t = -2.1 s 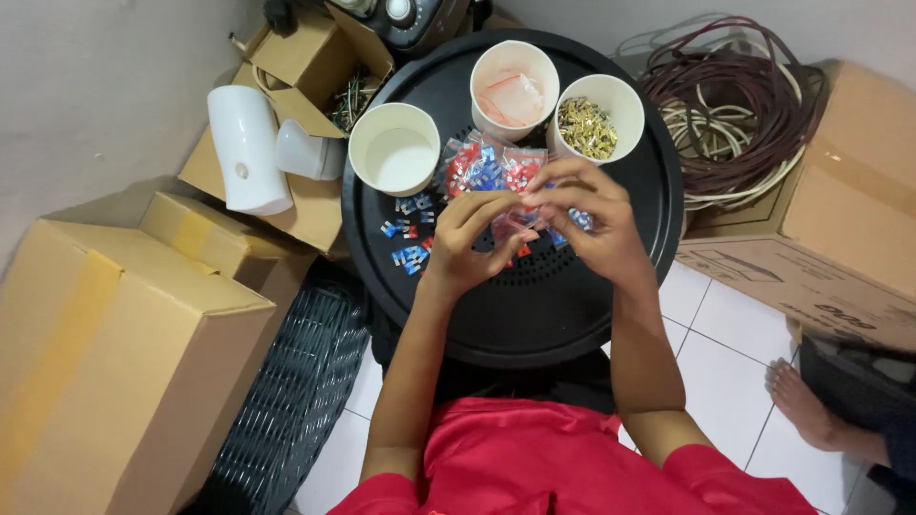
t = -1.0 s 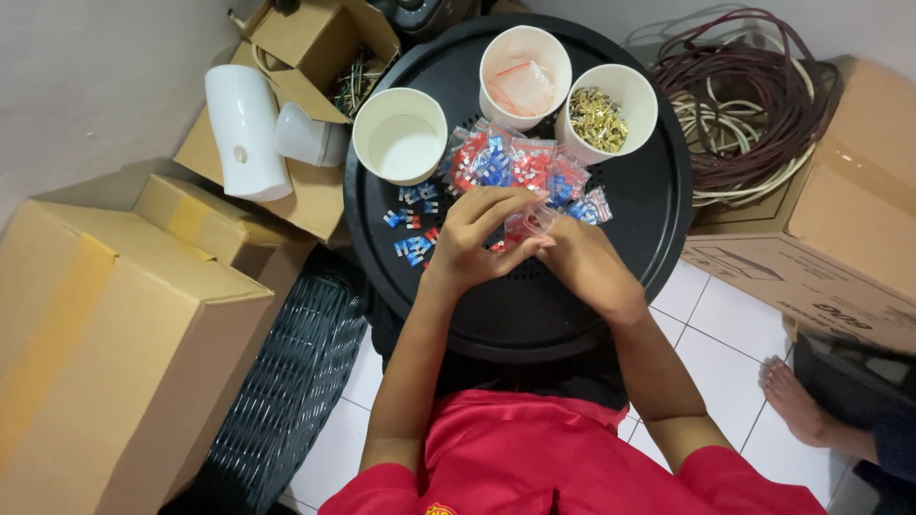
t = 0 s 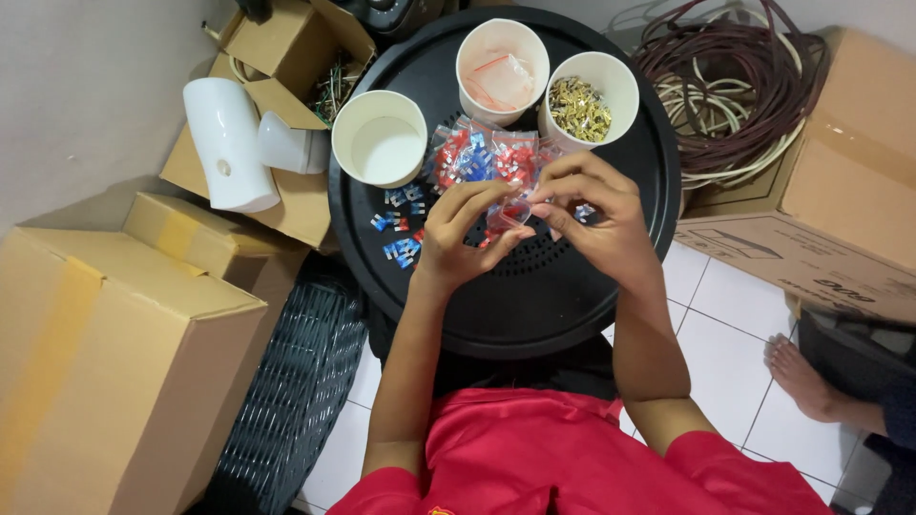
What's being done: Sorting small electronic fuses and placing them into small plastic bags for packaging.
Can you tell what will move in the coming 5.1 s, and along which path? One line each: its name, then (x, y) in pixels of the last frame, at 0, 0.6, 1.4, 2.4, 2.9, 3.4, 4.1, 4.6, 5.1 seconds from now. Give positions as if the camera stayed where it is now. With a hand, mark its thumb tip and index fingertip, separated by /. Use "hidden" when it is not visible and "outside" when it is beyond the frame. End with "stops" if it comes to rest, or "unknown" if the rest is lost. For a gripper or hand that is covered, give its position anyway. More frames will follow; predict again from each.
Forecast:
right hand: (531, 201)/(534, 195) (514, 235)/(522, 232) (513, 242)/(540, 251) (523, 224)/(520, 202) (503, 259)/(516, 260) (512, 264)/(518, 258) (539, 186)/(547, 174) (525, 199)/(528, 194) (507, 223)/(493, 212)

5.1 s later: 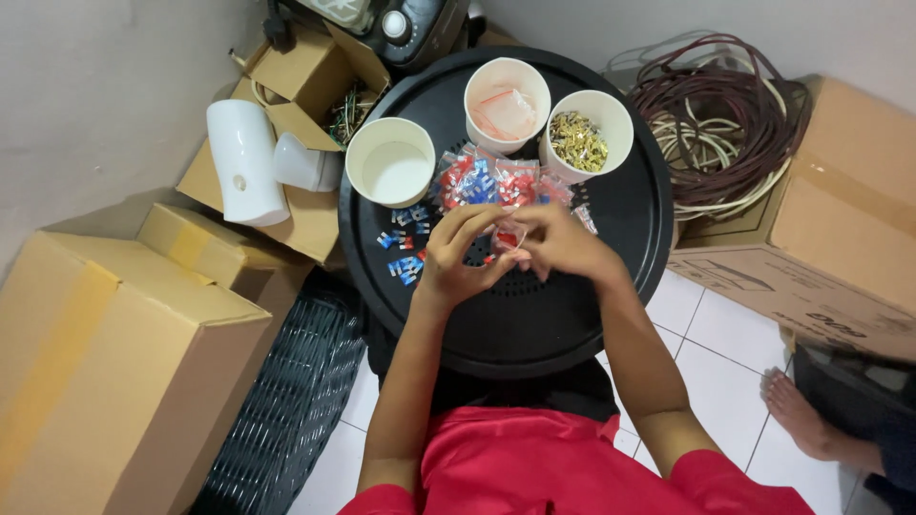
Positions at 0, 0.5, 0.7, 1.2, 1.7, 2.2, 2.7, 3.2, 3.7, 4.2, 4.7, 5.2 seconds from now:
small clear zip bag of red fuses: (508, 236) (506, 243) (506, 243) (508, 239) (492, 241) (493, 240) (506, 225) (507, 220) (525, 238) (525, 234) (520, 239) (526, 242)
left hand: (523, 246)/(508, 210) (522, 251)/(507, 214) (521, 246)/(509, 212) (525, 244)/(513, 211) (510, 252)/(493, 215) (514, 247)/(495, 209) (519, 237)/(507, 193) (500, 223)/(502, 199) (534, 242)/(523, 231) (512, 229)/(515, 226) (520, 238)/(519, 236) (508, 234)/(508, 234)
right hand: (510, 244)/(497, 234) (500, 272)/(498, 292) (510, 237)/(511, 218) (535, 222)/(532, 207) (506, 233)/(504, 236) (478, 257)/(488, 246) (507, 231)/(505, 220) (517, 219)/(513, 195) (531, 236)/(529, 230) (543, 231)/(544, 226) (528, 241)/(524, 233) (544, 240)/(545, 237)

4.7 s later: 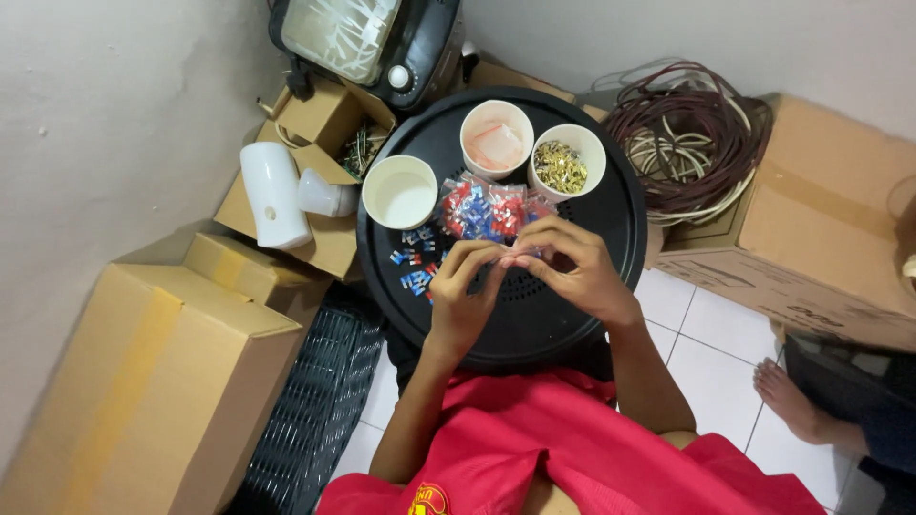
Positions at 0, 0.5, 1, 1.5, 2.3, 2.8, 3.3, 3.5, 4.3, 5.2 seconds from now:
small clear zip bag of red fuses: (510, 256) (514, 259) (525, 264) (500, 263) (513, 270) (512, 270) (491, 190) (490, 157) (465, 147) hidden
left hand: (510, 255)/(508, 254) (499, 254)/(499, 254) (516, 258)/(513, 257) (485, 248)/(481, 254) (509, 271)/(501, 243) (509, 276)/(508, 258) (490, 204)/(479, 172) (485, 171)/(479, 140) (462, 163)/(462, 140) (402, 262)/(394, 245)
right hand: (516, 258)/(513, 251) (530, 256)/(531, 253) (526, 265)/(528, 259) (507, 276)/(503, 249) (515, 272)/(533, 232) (515, 272)/(523, 264) (500, 204)/(501, 190) (492, 173)/(493, 164) (469, 157)/(466, 151) (416, 240)/(407, 225)

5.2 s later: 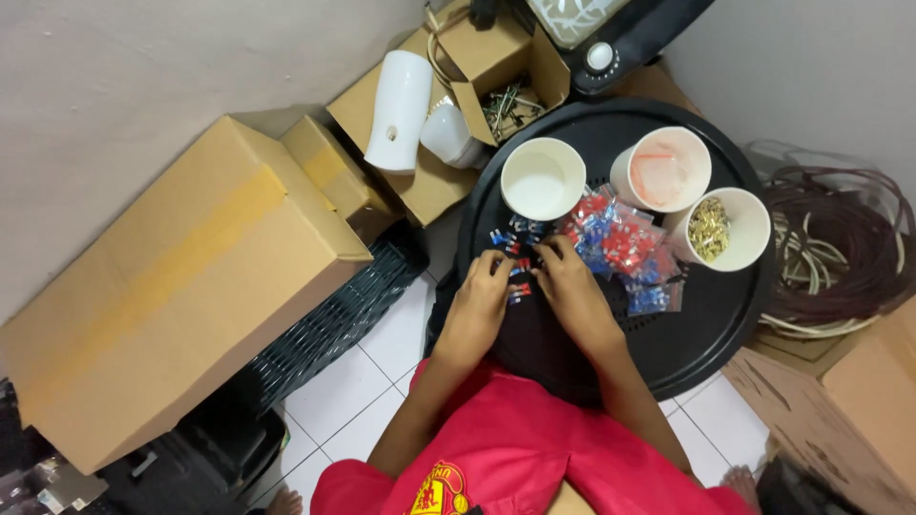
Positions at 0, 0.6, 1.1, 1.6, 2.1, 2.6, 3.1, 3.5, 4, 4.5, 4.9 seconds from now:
blue blade fuse: hidden hidden hidden hidden hidden hidden hidden hidden hidden (550, 270) (615, 295)
blue blade fuse: hidden hidden hidden hidden hidden hidden hidden hidden hidden (560, 266) (620, 295)
left hand: (514, 286)/(515, 265) (510, 295)/(504, 276) (516, 284)/(511, 271) (518, 278)/(511, 264) (516, 282)/(511, 266) (520, 274)/(512, 269) (520, 280)/(512, 261) (518, 281)/(508, 269) (528, 279)/(516, 273) (549, 277)/(551, 265) (610, 305)/(628, 289)
right hand: (537, 269)/(534, 250) (552, 265)/(549, 264) (540, 265)/(541, 255) (535, 269)/(533, 257) (529, 297)/(532, 287) (529, 273)/(531, 263) (533, 268)/(529, 255) (534, 269)/(530, 258) (535, 268)/(532, 258) (560, 272)/(559, 253) (609, 299)/(616, 279)

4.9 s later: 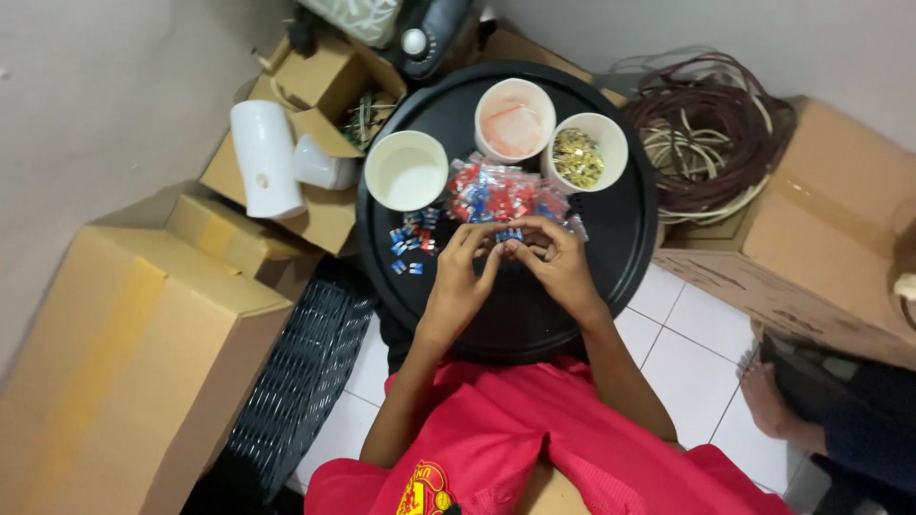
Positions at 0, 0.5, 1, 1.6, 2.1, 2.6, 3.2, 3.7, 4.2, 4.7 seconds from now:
blue blade fuse: (501, 236) (533, 248) hidden hidden (500, 252) hidden hidden hidden hidden hidden
blue blade fuse: (515, 235) (548, 245) hidden hidden hidden hidden hidden hidden hidden hidden
left hand: (501, 247)/(509, 227) (527, 260)/(540, 236) (521, 265)/(526, 251) (507, 264)/(503, 243) (506, 275)/(507, 256) (511, 269)/(504, 258) (482, 244)/(477, 227) (395, 254)/(383, 227) (416, 276)/(408, 262) (409, 265)/(405, 255)
right hand: (507, 243)/(506, 222) (542, 248)/(539, 233) (527, 255)/(522, 247) (517, 260)/(511, 250) (517, 259)/(514, 254) (515, 260)/(513, 256) (492, 229)/(490, 222) (402, 243)/(400, 241) (428, 253)/(418, 238) (427, 241)/(414, 226)

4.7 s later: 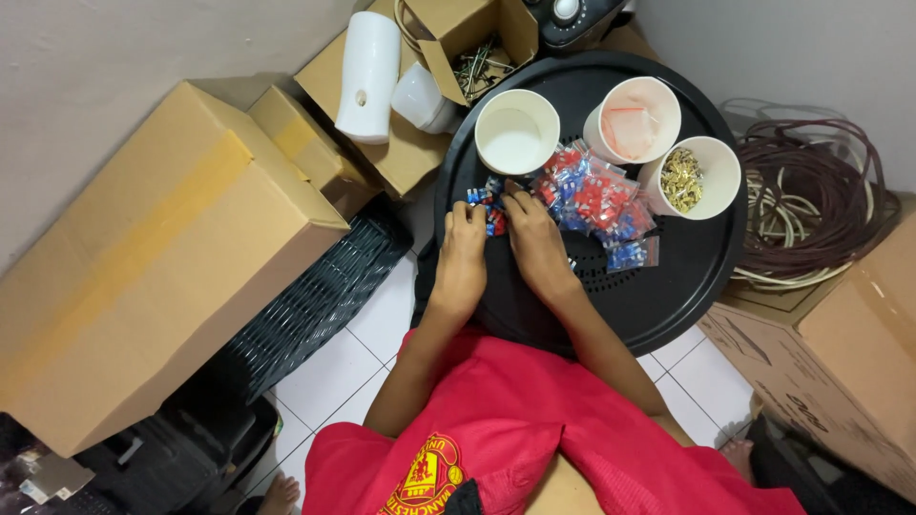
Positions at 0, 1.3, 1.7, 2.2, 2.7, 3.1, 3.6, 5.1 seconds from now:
blue blade fuse: hidden hidden hidden hidden (506, 206) (566, 224) (621, 250) hidden
blue blade fuse: hidden hidden hidden hidden (519, 206) (580, 223) (629, 255) hidden
left hand: (482, 234)/(484, 222) (500, 216)/(496, 196) (497, 216)/(500, 197) (497, 215)/(495, 197) (509, 211)/(509, 199) (567, 233)/(571, 213) (621, 262)/(633, 238) (552, 231)/(555, 206)
right hand: (508, 216)/(501, 197) (520, 213)/(510, 200) (510, 202)/(506, 192) (511, 200)/(506, 195) (520, 209)/(515, 196) (576, 233)/(582, 207) (620, 262)/(632, 239) (578, 230)/(575, 217)

